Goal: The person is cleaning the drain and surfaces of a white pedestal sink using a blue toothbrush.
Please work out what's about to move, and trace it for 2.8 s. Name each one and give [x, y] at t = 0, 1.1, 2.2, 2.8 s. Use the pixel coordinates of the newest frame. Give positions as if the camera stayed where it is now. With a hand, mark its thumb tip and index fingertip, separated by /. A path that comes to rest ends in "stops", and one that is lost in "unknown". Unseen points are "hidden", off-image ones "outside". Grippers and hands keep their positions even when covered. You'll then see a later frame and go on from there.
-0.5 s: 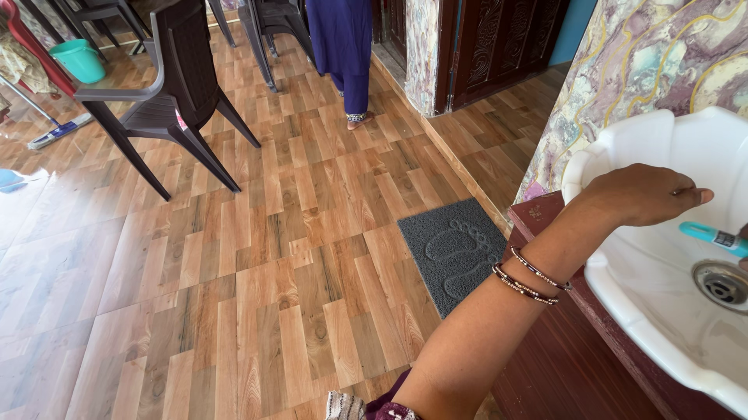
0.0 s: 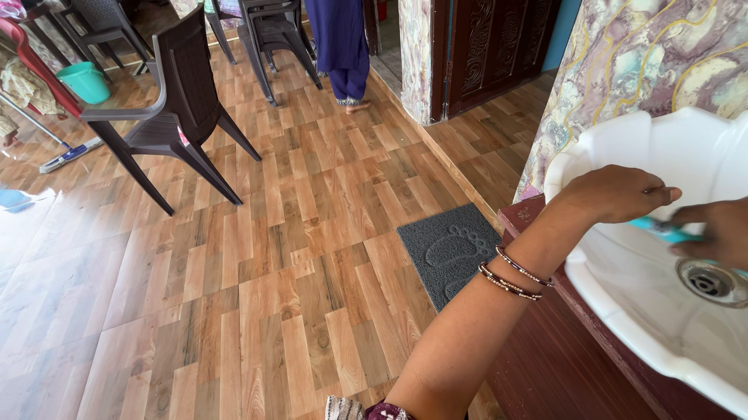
blue toothbrush: [671, 232] [646, 237] [647, 235] [637, 236]
right hand: [673, 258]/[669, 236] [642, 259]/[638, 233] [652, 255]/[653, 231] [646, 258]/[642, 236]

